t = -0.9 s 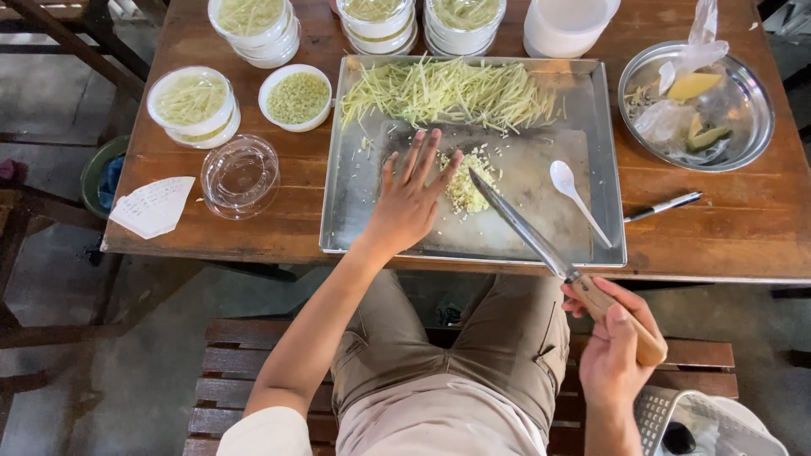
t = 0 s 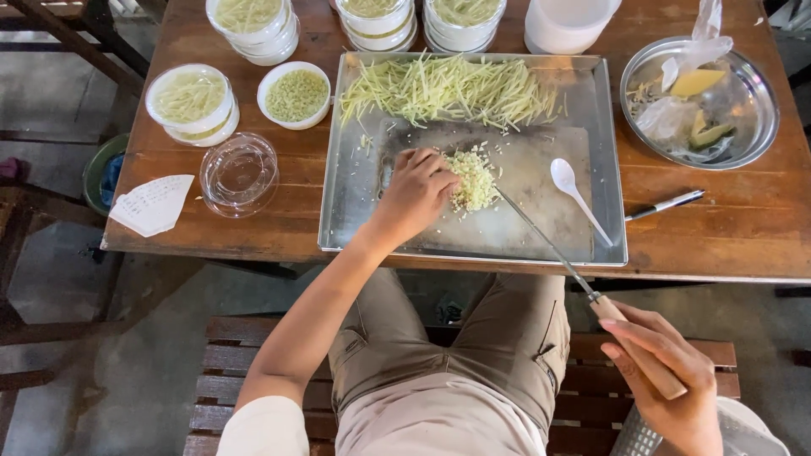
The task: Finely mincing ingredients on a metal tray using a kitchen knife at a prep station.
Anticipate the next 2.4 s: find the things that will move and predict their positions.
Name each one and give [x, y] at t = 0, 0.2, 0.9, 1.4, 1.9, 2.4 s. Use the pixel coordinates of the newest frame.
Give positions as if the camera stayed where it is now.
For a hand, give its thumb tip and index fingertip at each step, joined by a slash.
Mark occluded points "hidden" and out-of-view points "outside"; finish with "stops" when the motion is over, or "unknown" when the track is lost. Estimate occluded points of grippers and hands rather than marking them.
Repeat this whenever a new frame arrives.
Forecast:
kitchen knife with wooden handle: [589, 293] [583, 294] [571, 291] [577, 295] [576, 295] [566, 293]
small bunch of pale green vegetable strips: hidden hidden hidden hidden [487, 78] [413, 184]
left hand: [454, 189]/[457, 185] [452, 163]/[444, 166] [515, 102]/[497, 89] [499, 94]/[504, 97] [503, 79]/[477, 96] [409, 188]/[396, 204]
right hand: [608, 350]/[603, 326] [601, 348]/[599, 326] [589, 343]/[587, 323] [593, 347]/[592, 324] [592, 346]/[589, 324] [583, 346]/[581, 324]

